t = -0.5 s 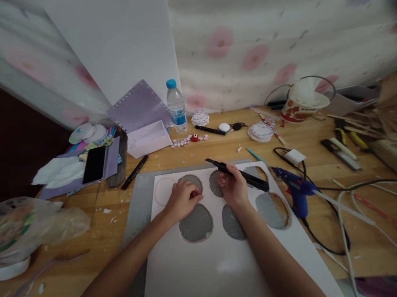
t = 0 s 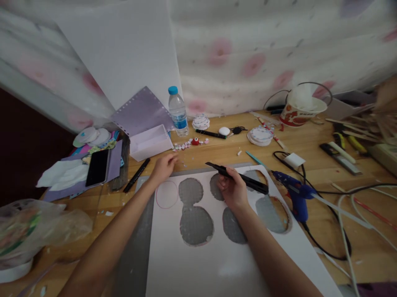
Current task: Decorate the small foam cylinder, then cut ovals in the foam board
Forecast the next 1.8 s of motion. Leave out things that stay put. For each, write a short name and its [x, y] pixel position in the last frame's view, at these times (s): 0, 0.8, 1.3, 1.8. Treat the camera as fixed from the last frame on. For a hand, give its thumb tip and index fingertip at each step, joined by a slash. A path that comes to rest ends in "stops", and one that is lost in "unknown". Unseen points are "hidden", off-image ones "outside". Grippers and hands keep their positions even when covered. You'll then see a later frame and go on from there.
left hand: [176, 159]/[180, 156] [189, 211]/[191, 213] [183, 192]/[185, 194] [189, 198]/[190, 200]

